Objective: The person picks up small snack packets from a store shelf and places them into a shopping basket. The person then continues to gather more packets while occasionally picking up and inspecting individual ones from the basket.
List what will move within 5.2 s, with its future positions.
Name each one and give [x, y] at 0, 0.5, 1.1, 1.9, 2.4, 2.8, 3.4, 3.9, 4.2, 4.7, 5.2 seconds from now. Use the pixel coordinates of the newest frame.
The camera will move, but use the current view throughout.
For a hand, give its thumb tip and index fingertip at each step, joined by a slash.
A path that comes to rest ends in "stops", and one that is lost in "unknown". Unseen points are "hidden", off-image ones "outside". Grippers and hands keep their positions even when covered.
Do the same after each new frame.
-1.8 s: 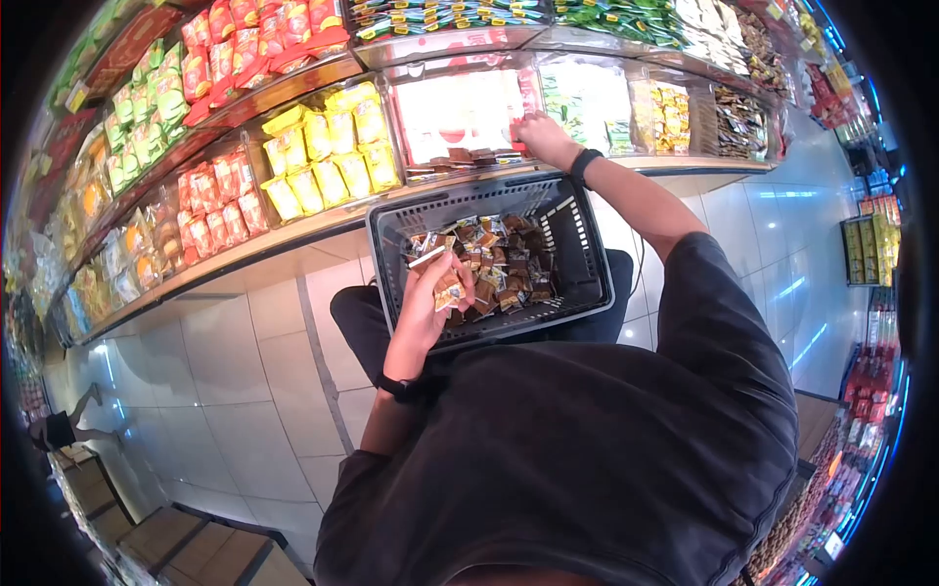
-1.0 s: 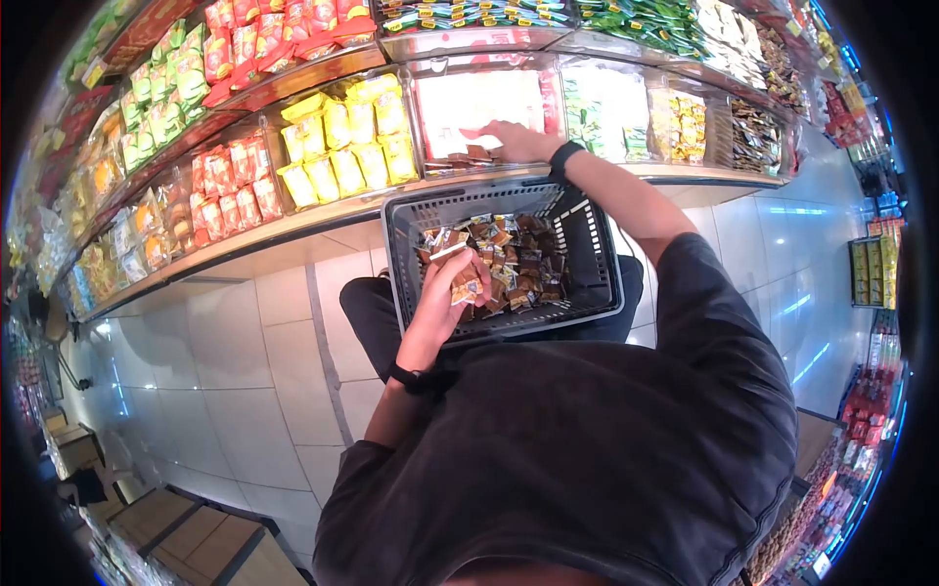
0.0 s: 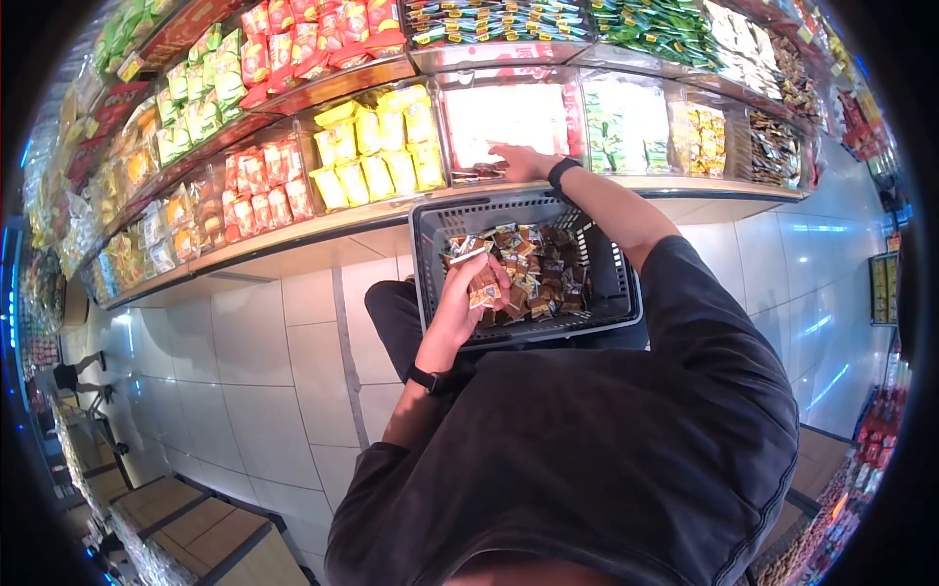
bunch of brown snack packets: [481, 280] [484, 283] [484, 283] [492, 285] [510, 285] [503, 270] [479, 272] [475, 279] [482, 281] [459, 268] [440, 285]
brown snack packet: hidden hidden hidden hidden hidden [548, 261] [542, 257] [537, 264] [535, 266] [502, 248] [465, 160]
left hand: [481, 256]/[496, 271] [484, 259]/[499, 271] [485, 258]/[500, 272] [483, 256]/[507, 274] [515, 264]/[508, 249] [534, 274]/[521, 247] [521, 271]/[497, 247] [511, 274]/[492, 247] [502, 263]/[493, 242] [488, 261]/[468, 242] [433, 264]/[441, 259]
right hand: [504, 174]/[488, 153] [540, 167]/[520, 154] [484, 167]/[478, 154] [537, 177]/[524, 168] [523, 280]/[518, 269] [567, 246]/[566, 253] [568, 257]/[566, 261] [568, 261]/[569, 263] [572, 270]/[574, 261] [509, 254]/[497, 245] [472, 156]/[466, 153]

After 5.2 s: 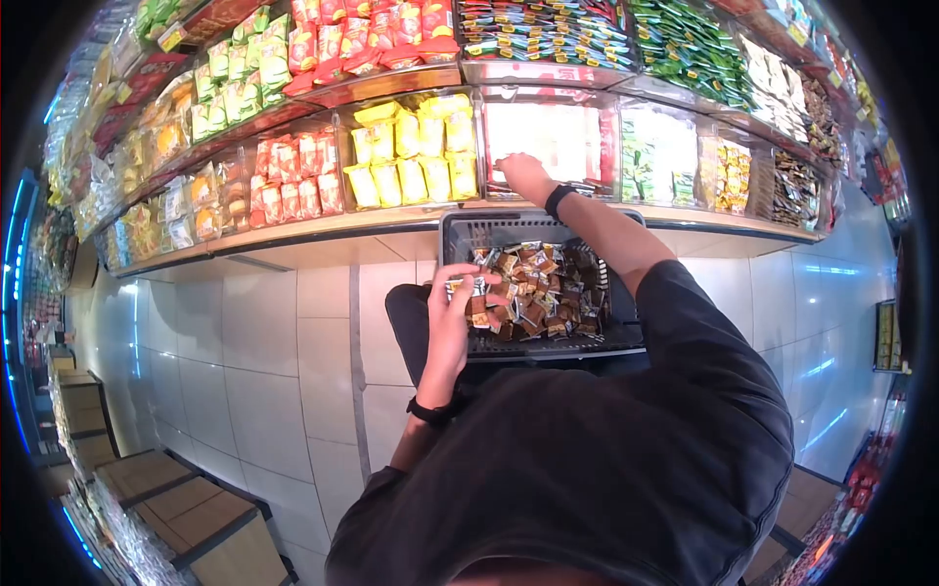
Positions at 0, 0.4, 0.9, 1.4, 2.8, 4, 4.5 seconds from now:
bunch of brown snack packets: [472, 296] [474, 293] [510, 300] [542, 291] [579, 315] [510, 182] hidden
left hand: [468, 275]/[475, 270] [467, 270]/[475, 265] [486, 259]/[512, 250] [548, 302]/[538, 272] [558, 343]/[559, 346] [500, 283]/[500, 282] [509, 302]/[505, 273]
right hand: [508, 170]/[501, 167] [497, 186]/[500, 185] [533, 267]/[524, 269] [572, 279]/[566, 279] [597, 300]/[614, 301] [532, 182]/[527, 177] [543, 280]/[545, 253]

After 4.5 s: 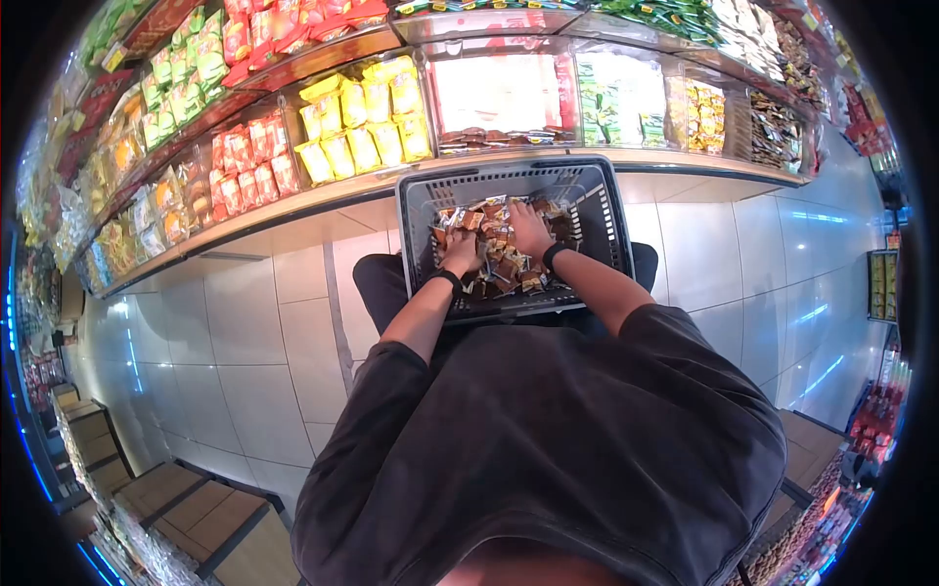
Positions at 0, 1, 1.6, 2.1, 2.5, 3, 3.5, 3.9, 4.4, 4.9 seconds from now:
small stack of brown snack packets: hidden [484, 220] [510, 258] [499, 272] [468, 238] [463, 240] [414, 238] [431, 237] [472, 248] [510, 224]
brown snack packet: hidden [520, 214] [559, 258] [559, 263] [536, 256] [514, 248] [486, 121] [472, 131] hidden hidden
left hand: [479, 260]/[472, 232] [496, 233]/[495, 211] [517, 227]/[530, 226] [550, 295]/[521, 242] [512, 252]/[490, 214] [499, 252]/[479, 220] [439, 234]/[426, 218] [449, 235]/[443, 221] [446, 220]/[473, 213] [499, 247]/[489, 241]
right hand: [512, 235]/[511, 207] [531, 206]/[520, 204] [573, 263]/[570, 242] [579, 242]/[580, 238] [572, 249]/[574, 242] [525, 233]/[521, 227] [500, 121]/[487, 112] [495, 129]/[477, 111] [497, 199]/[492, 201] [545, 227]/[550, 228]

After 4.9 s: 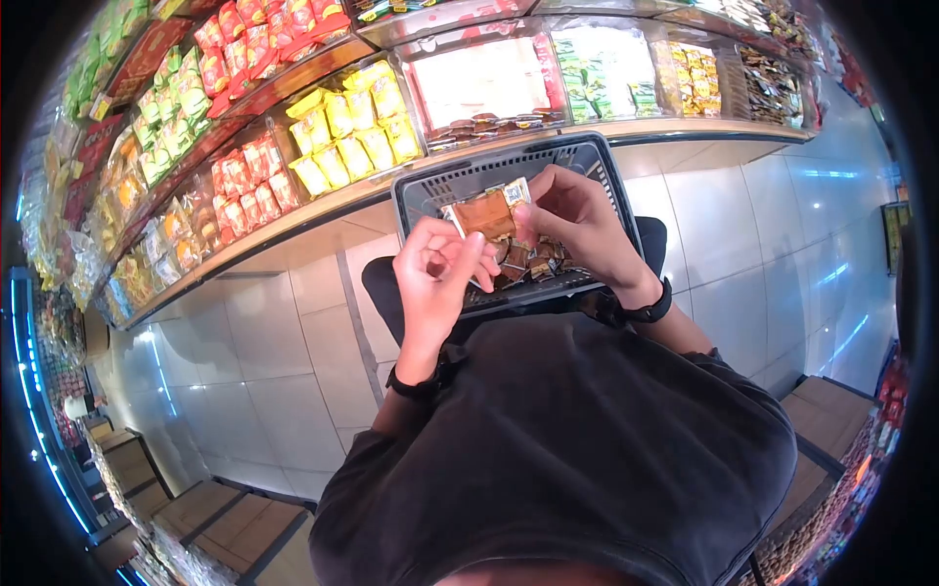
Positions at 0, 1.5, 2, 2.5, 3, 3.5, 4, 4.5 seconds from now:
small stack of brown snack packets: [487, 214] [474, 212] [488, 186] [501, 111] [496, 118] hidden hidden hidden
left hand: [479, 238]/[468, 233] [483, 207]/[514, 191] [460, 204]/[509, 225] [453, 223]/[483, 235] [464, 217]/[482, 226] [511, 261]/[499, 221] [513, 266]/[509, 230] [495, 243]/[490, 227]
right hand: [521, 212]/[528, 212] [503, 251]/[510, 234] [503, 166]/[511, 168] [507, 109]/[499, 103] [509, 110]/[502, 104] [545, 242]/[536, 206] [534, 247]/[526, 214] [543, 202]/[541, 205]

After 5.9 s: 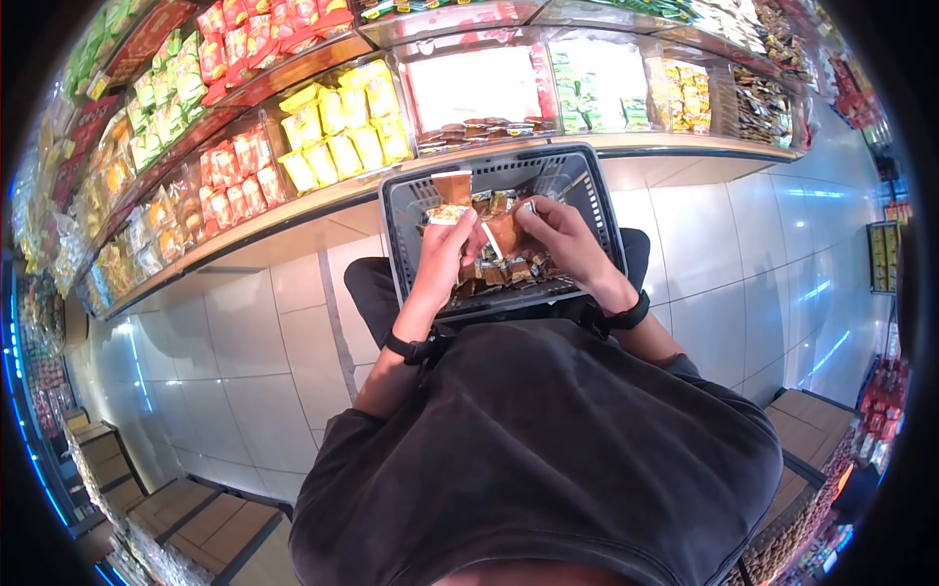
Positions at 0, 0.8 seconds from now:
brown and yellow snack packets: [450, 199] [454, 235]
brown snack packet: [505, 230] [493, 271]
left hand: [466, 210]/[489, 228] [477, 244]/[472, 260]
right hand: [518, 212]/[510, 221] [494, 241]/[498, 256]

